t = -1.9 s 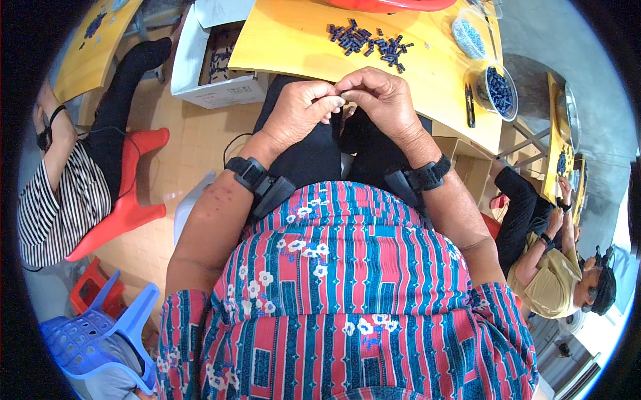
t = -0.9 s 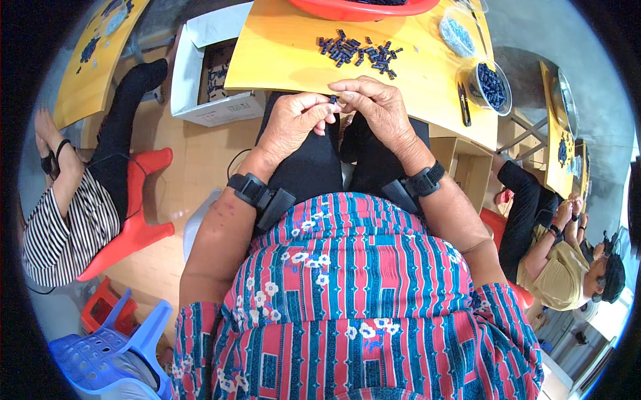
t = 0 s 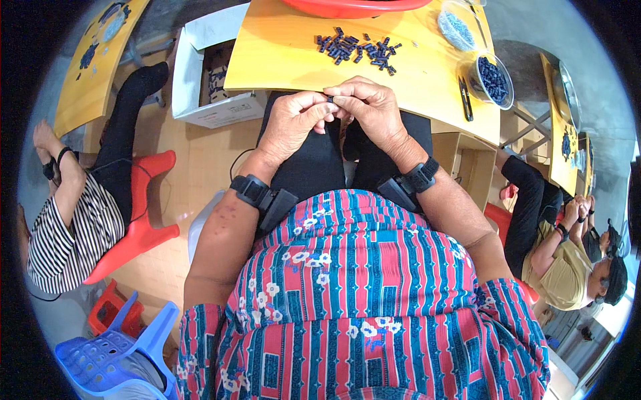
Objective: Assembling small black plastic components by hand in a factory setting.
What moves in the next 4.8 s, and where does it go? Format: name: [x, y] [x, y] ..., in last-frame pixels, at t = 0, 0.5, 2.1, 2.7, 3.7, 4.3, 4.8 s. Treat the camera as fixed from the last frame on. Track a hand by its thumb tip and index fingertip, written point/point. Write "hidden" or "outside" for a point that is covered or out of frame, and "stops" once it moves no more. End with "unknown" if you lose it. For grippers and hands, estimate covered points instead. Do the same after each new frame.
small black plastic component: [330, 99] [330, 97] hidden hidden [345, 112] hidden hidden
left hand: [331, 107]/[334, 111] [330, 107]/[332, 103] [351, 123]/[348, 117] [350, 127]/[346, 121] [344, 118]/[343, 122] [327, 134]/[330, 131] [325, 126]/[329, 123]
right hand: [336, 99]/[327, 93] [343, 94]/[335, 90] [353, 113]/[361, 115] [355, 117]/[358, 116] [352, 113]/[345, 111] [497, 78]/[495, 73] [420, 88]/[420, 83]

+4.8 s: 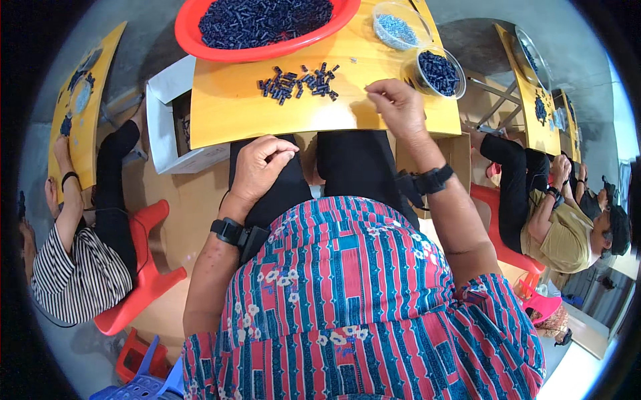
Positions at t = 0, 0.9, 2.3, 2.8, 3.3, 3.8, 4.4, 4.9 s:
small black plastic component: hidden [321, 95] [299, 130] [301, 132] [286, 145] [288, 143] [291, 140] [292, 136]
left hand: [288, 154]/[291, 150] [289, 155]/[290, 150] [293, 138]/[294, 128] [298, 140]/[299, 131] [284, 151]/[286, 147] [286, 150]/[286, 145] [289, 147]/[290, 143] [288, 142]/[291, 140]
right hand: [371, 95]/[371, 90] [324, 97]/[320, 91] [305, 133]/[301, 127] [306, 132]/[304, 124] [354, 107]/[357, 103] [376, 88]/[372, 89] [362, 94]/[365, 91] [301, 131]/[299, 127]

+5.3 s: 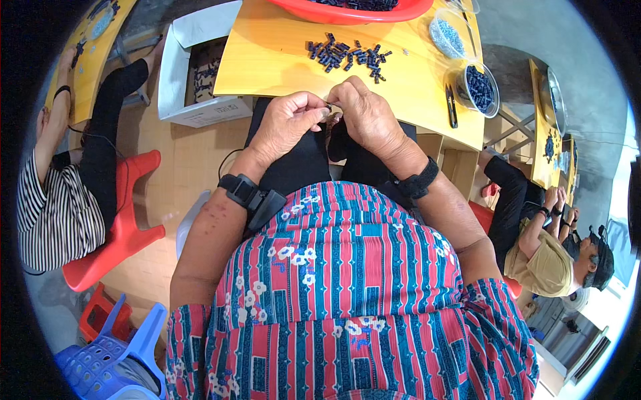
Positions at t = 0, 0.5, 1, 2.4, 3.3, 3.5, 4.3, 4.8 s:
right hand: [340, 107]/[338, 99] [334, 112]/[334, 102] [339, 104]/[328, 99] [389, 81]/[387, 73] [399, 91]/[394, 84] [371, 90]/[364, 84] [331, 96]/[323, 91] [331, 97]/[323, 91]

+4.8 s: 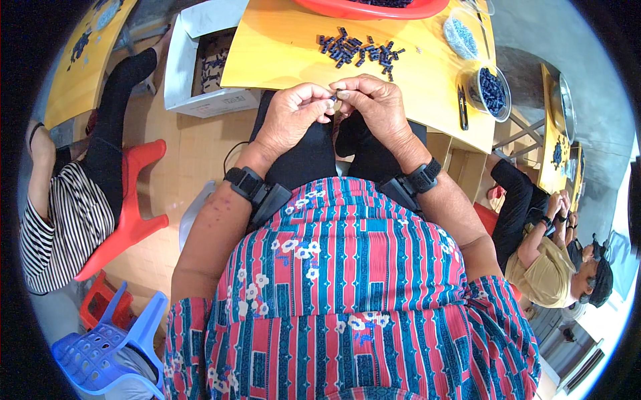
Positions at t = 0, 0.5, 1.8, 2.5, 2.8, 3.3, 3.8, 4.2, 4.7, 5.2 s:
small black plastic component: [334, 98] [332, 98] hidden hidden hidden [348, 96] [406, 86] hidden hidden hidden
left hand: [327, 102]/[331, 101] [326, 102]/[330, 103] [345, 90]/[343, 85] [349, 116]/[347, 108] [346, 116]/[345, 109] [344, 103]/[342, 104] [332, 113]/[333, 110] [318, 122]/[321, 117] [325, 120]/[327, 113] [329, 121]/[331, 116]
right hand: [342, 93]/[334, 86] [341, 99]/[330, 91] [354, 82]/[355, 86] [352, 109]/[362, 112] [349, 109]/[359, 111] [356, 102]/[344, 91] [410, 89]/[408, 85] [493, 80]/[494, 75] [403, 76]/[402, 69] [400, 76]/[401, 74]

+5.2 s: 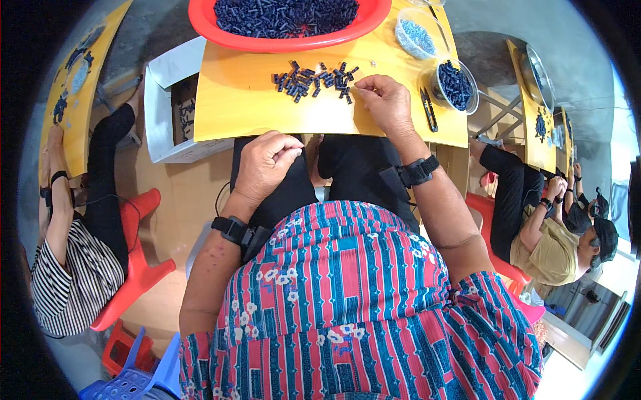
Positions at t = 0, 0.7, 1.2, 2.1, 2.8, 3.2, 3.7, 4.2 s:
small black plastic component: hidden hidden [341, 94] [337, 93] [309, 137] [308, 133] [309, 147] [301, 146]
left hand: [295, 152]/[296, 147] [295, 153]/[296, 148] [296, 152]/[296, 147] [296, 151]/[297, 146] [302, 136]/[306, 138] [300, 137]/[306, 134] [304, 152]/[306, 147] [299, 154]/[299, 148]
right hand: [357, 92]/[359, 89] [351, 92]/[346, 88] [354, 93]/[350, 88] [346, 94]/[342, 89] [317, 136]/[312, 130] [316, 134]/[311, 129] [318, 145]/[315, 142] [378, 80]/[379, 75]

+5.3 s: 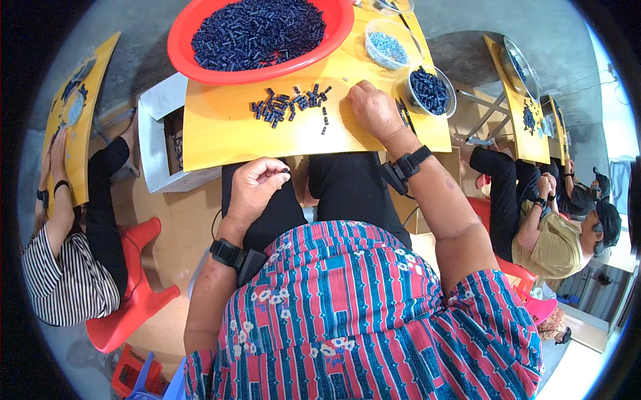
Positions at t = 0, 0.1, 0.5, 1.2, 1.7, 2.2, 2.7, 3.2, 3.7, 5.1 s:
right hand: [353, 101]/[356, 101] [351, 104]/[353, 102] [322, 129]/[320, 121] [299, 160]/[291, 146] [298, 160]/[287, 156] [300, 161]/[289, 154] [303, 162]/[290, 152] [303, 159]/[293, 153] [302, 156]/[295, 154] [296, 165]/[289, 164]

